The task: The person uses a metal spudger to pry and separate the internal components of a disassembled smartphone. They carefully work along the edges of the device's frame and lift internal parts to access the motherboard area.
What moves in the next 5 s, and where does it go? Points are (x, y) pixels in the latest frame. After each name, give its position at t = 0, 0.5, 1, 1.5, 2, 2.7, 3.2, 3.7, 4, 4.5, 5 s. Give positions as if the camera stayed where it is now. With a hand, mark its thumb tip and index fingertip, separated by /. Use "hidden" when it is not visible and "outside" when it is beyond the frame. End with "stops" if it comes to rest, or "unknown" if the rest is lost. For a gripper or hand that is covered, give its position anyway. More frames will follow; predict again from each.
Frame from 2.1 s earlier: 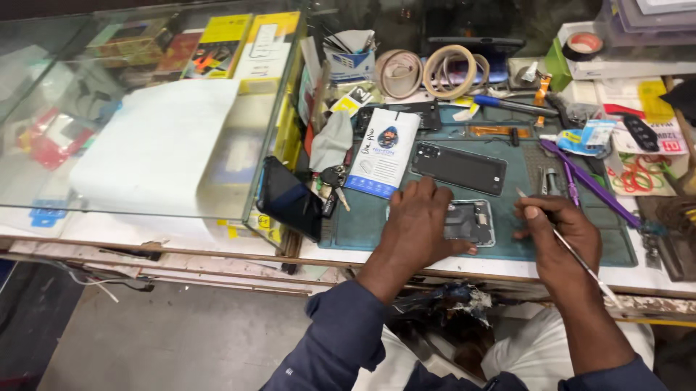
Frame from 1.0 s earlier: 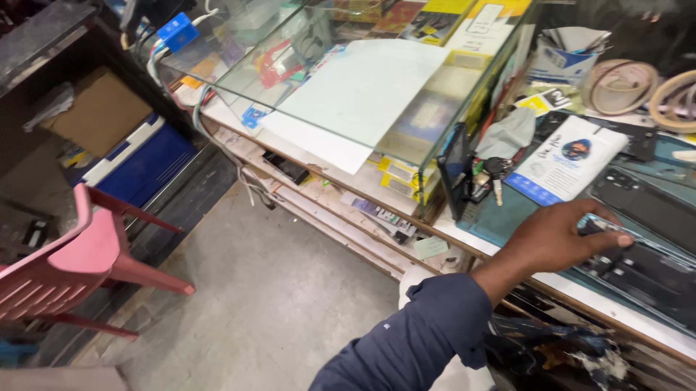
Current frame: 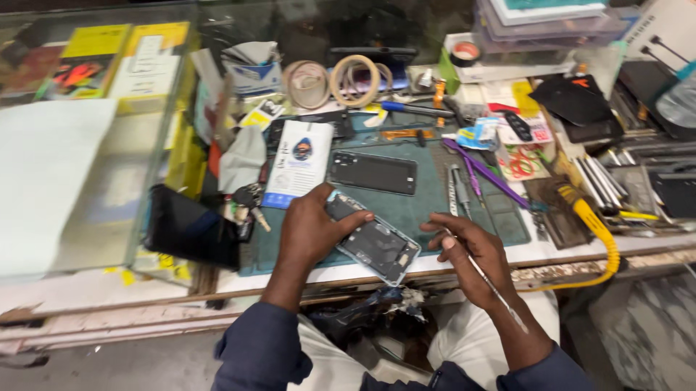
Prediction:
thin metal spudger: (482, 275) (477, 275) (478, 289) (475, 291) (473, 290) (477, 291) (473, 291) stops
right hand: (441, 238)/(434, 220) (437, 260)/(436, 250) (431, 270)/(433, 262) (429, 268)/(433, 263) (430, 267)/(430, 259) (430, 268)/(432, 262) (429, 266)/(433, 261) (426, 280)/(431, 274) stops

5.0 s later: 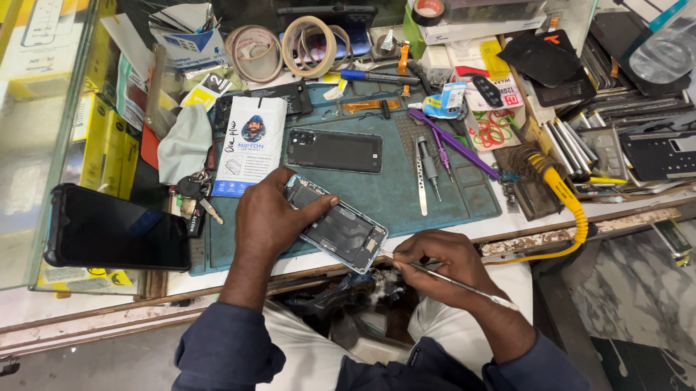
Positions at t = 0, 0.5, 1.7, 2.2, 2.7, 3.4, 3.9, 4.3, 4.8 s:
thin metal spudger: (449, 279) (447, 283) (442, 291) (440, 298) (442, 292) (440, 297) (444, 293) stops

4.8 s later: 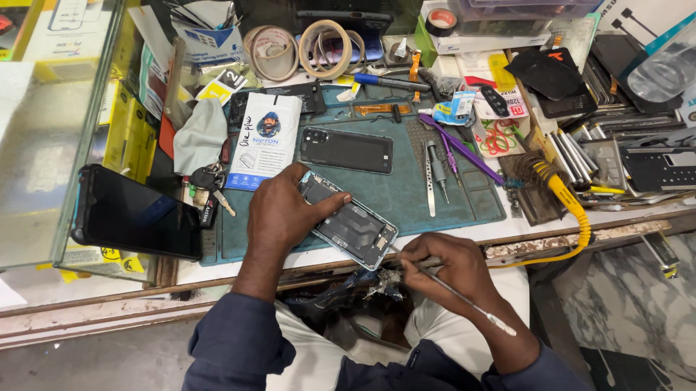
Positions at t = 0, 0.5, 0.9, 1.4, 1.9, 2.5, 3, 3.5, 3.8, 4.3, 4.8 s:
thin metal spudger: (452, 291) (444, 296) (443, 291) (444, 287) (447, 287) (445, 291) (450, 286) (452, 282) (448, 285) (453, 285) (464, 275)
right hand: (403, 266)/(414, 259) (400, 270)/(406, 258) (397, 269)/(408, 258) (396, 267)/(407, 257) (398, 267)/(408, 259) (396, 270)/(406, 260) (397, 267)/(406, 260) (404, 271)/(408, 260) (398, 268)/(405, 257) (401, 266)/(409, 260) (415, 248)/(415, 239)

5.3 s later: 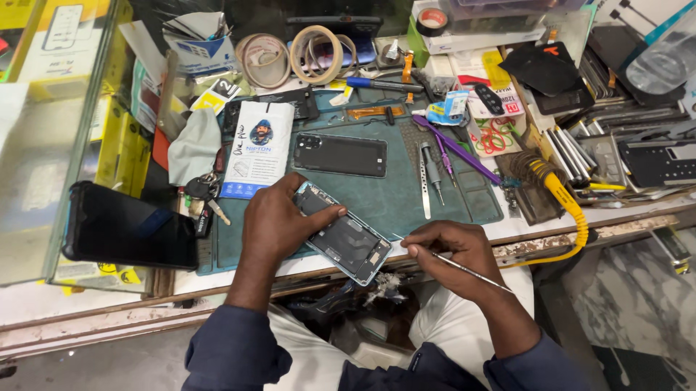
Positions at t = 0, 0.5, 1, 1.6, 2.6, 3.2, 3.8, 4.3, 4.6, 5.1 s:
opened smartphone with light blue frame: (340, 232) (338, 233) (342, 232) (343, 232) (349, 213) (347, 211) stops
thin metal spudger: (452, 264) (458, 285) (456, 282) (443, 256) (446, 223) (488, 206) (471, 229) (460, 233) (458, 245) (465, 229)
left hand: (340, 214)/(307, 192) (339, 212)/(309, 196) (341, 212)/(311, 196) (343, 211)/(312, 196) (364, 220)/(329, 184) (404, 217)/(349, 196) (399, 209)/(344, 198) stops
right hand: (412, 249)/(410, 243) (411, 265)/(412, 256) (411, 264)/(409, 255) (406, 250)/(409, 240) (402, 214)/(409, 201) (439, 193)/(428, 179) (420, 211)/(423, 200) (415, 212)/(419, 205) (412, 214)/(417, 206) (425, 207)/(422, 201)

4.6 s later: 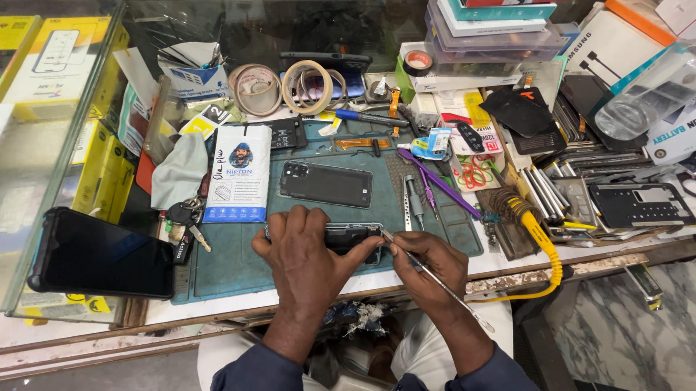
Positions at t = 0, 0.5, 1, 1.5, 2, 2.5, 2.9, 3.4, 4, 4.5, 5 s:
thin metal spudger: (437, 281) (444, 266) (461, 228) (525, 271) (473, 259) (442, 279) (435, 284) (429, 288) (424, 287) (427, 287) (430, 289)
right hand: (394, 248)/(398, 240) (406, 241)/(404, 236) (464, 241)/(470, 214) (502, 234)/(490, 239) (435, 237)/(435, 236) (400, 250)/(400, 239) (395, 251)/(402, 245) (391, 249)/(399, 244) stops

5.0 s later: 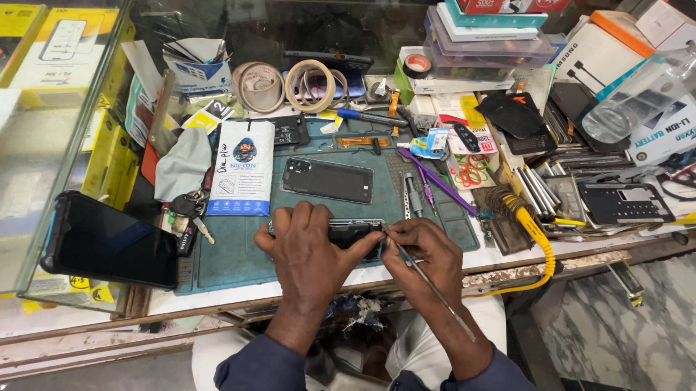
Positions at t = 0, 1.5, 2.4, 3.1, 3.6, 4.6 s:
thin metal spudger: (428, 282) (440, 267) stops

